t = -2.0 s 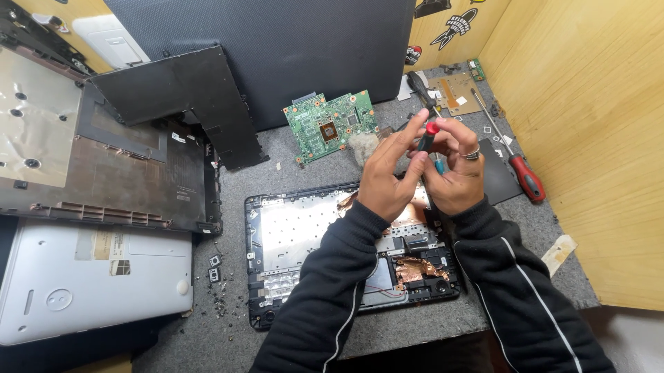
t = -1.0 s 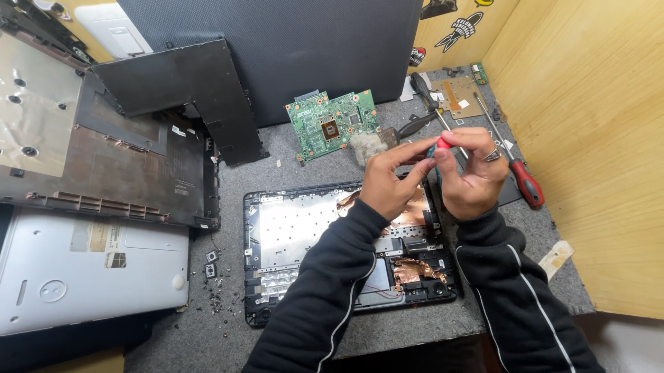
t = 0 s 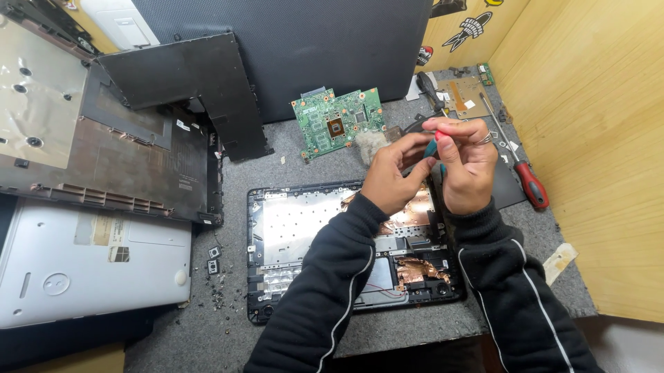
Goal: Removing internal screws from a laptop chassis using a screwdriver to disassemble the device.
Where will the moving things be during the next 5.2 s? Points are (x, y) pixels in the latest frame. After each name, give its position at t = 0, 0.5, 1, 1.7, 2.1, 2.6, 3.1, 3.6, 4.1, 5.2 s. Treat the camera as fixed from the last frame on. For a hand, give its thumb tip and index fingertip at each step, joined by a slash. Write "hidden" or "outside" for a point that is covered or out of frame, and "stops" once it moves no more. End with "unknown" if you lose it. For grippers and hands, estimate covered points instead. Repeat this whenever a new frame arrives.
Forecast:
small teal screwdriver with red cap: (432, 148) (430, 151) (430, 151) (439, 149) (422, 139) (398, 129) (396, 128) (394, 127) (298, 135) (233, 150)
left hand: (441, 157)/(443, 142) (441, 160)/(441, 141) (439, 162)/(428, 144) (440, 158)/(441, 141) (426, 144)/(426, 127) (404, 134)/(400, 120) (404, 133)/(399, 120) (401, 134)/(396, 118) (306, 137)/(308, 94) (230, 124)/(220, 109)
right hand: (442, 135)/(440, 132) (440, 139)/(437, 136) (443, 137)/(438, 133) (434, 143)/(447, 133) (437, 138)/(443, 128) (420, 180)/(421, 176) (418, 171)/(424, 172) (466, 209)/(474, 214) (322, 181)/(318, 164) (293, 253)/(292, 183)

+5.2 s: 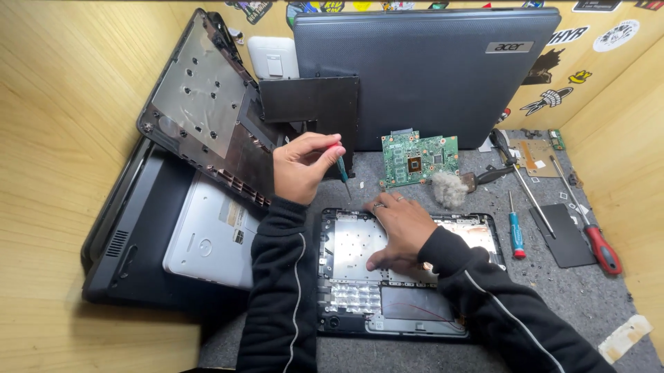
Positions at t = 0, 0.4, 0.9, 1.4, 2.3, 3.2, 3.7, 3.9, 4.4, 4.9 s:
small teal screwdriver with red cap: (341, 169) (359, 190) (359, 190) (358, 190) (359, 192) stops
left hand: (344, 148)/(341, 135) (368, 176)/(363, 162) (370, 183)/(365, 168) (363, 163)/(367, 163) (367, 169)/(377, 175) (367, 183)/(376, 174) stops
right hand: (364, 270)/(368, 207) (349, 207)/(357, 205) (348, 202)/(357, 204) (348, 203)/(353, 202) (350, 205)/(358, 204) (351, 205)/(356, 204) (352, 204)/(358, 203) (350, 204)/(360, 201) (351, 203)/(354, 189) (356, 198)/(345, 198)

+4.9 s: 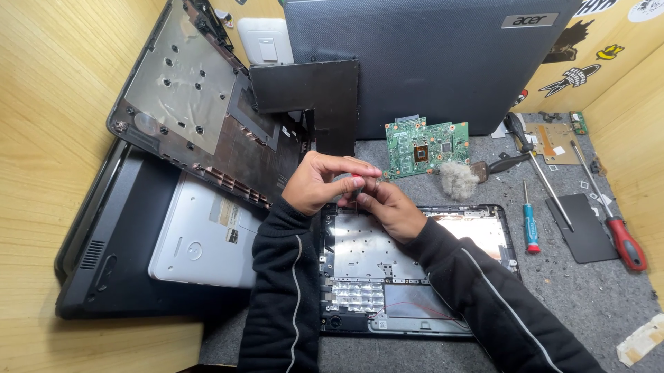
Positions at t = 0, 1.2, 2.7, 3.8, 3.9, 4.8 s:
small teal screwdriver with red cap: (356, 192) (356, 191) (364, 196) (353, 193) (351, 194) (342, 194)
left hand: (365, 184)/(373, 173) (367, 180)/(376, 171) (378, 178)/(411, 183) (359, 180)/(391, 186) (361, 179)/(391, 186) (353, 171)/(373, 191)
right hand: (355, 192)/(344, 192) (353, 196)/(348, 190) (353, 201)/(354, 186) (348, 195)/(341, 194) (346, 209)/(353, 191) (339, 197)/(334, 194)

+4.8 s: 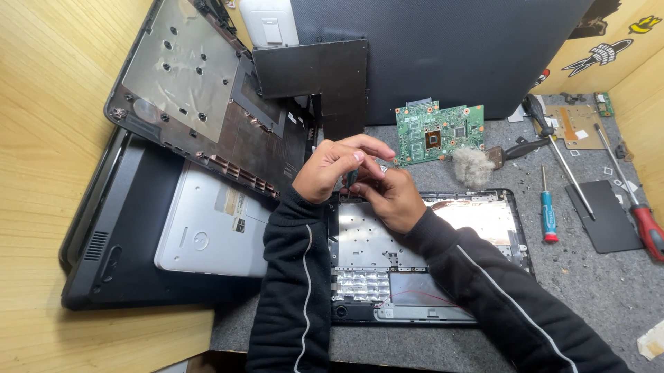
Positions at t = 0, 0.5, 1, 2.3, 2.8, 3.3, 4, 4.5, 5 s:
small teal screwdriver with red cap: (351, 179) (357, 177) (348, 175) (345, 176) (344, 176) (344, 177) (338, 184) (385, 141) (416, 191)
left hand: (363, 156)/(383, 176) (354, 156)/(381, 173) (347, 158)/(383, 154) (349, 165)/(383, 157) (350, 164)/(380, 155) (349, 166)/(375, 156) (342, 167)/(365, 159) (309, 132)/(336, 135) (325, 138)/(341, 144)
right hand: (348, 183)/(343, 180) (343, 189)/(349, 173) (337, 189)/(334, 168) (331, 189)/(334, 173) (335, 188)/(340, 174) (337, 187)/(341, 178) (335, 189)/(336, 167) (386, 149)/(389, 140) (544, 137)/(559, 129)

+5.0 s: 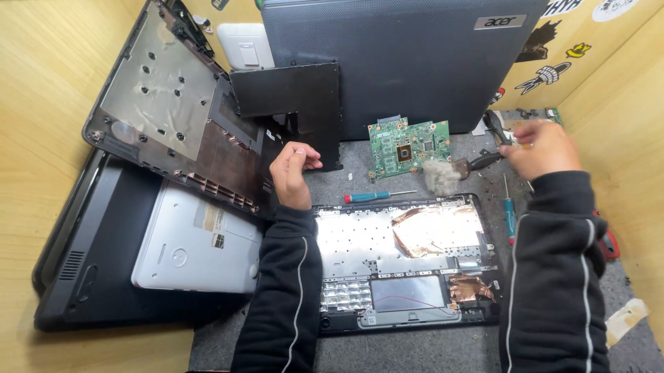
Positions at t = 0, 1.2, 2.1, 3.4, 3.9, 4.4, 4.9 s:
long screwdriver with black handle: (506, 141) (336, 149) (307, 152) hidden hidden (277, 185) (263, 174)
left hand: (302, 152)/(317, 158) (328, 180)/(338, 185) (315, 141)/(321, 102) (348, 92)/(368, 99) (375, 145)/(351, 98) (357, 286)/(310, 245) (356, 288)/(311, 243)
right hand: (503, 147)/(515, 140) (335, 171)/(334, 173) (334, 172)/(331, 173) (339, 185)/(357, 192) (307, 111)/(348, 129) (335, 156)/(375, 141) (326, 177)/(334, 161)

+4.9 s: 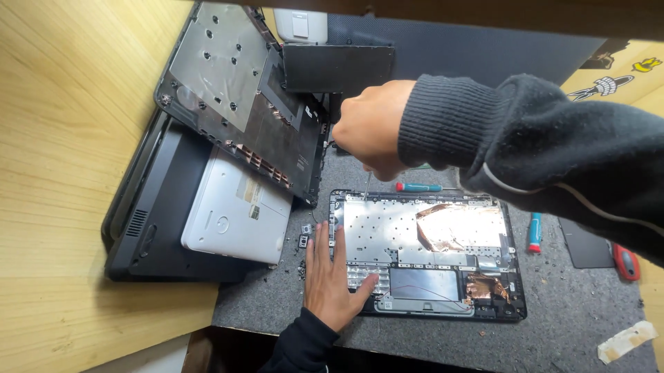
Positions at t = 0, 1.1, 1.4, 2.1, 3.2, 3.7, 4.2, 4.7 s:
long screwdriver with black handle: (370, 171) (374, 176) (374, 171) (364, 179) outside (613, 196) (582, 165) hidden
left hand: (378, 273)/(340, 225) (375, 272)/(345, 226) (377, 271)/(345, 226) (378, 272)/(346, 225) (536, 245)/(531, 243) (541, 262)/(533, 250) (368, 96)/(383, 79) (426, 109)/(457, 89)
right hand: (375, 166)/(383, 150) (394, 142)/(397, 155) (363, 142)/(381, 142) (355, 139)/(378, 149) outside (651, 202)/outside (629, 154)/(657, 105) (418, 120)/(386, 146)

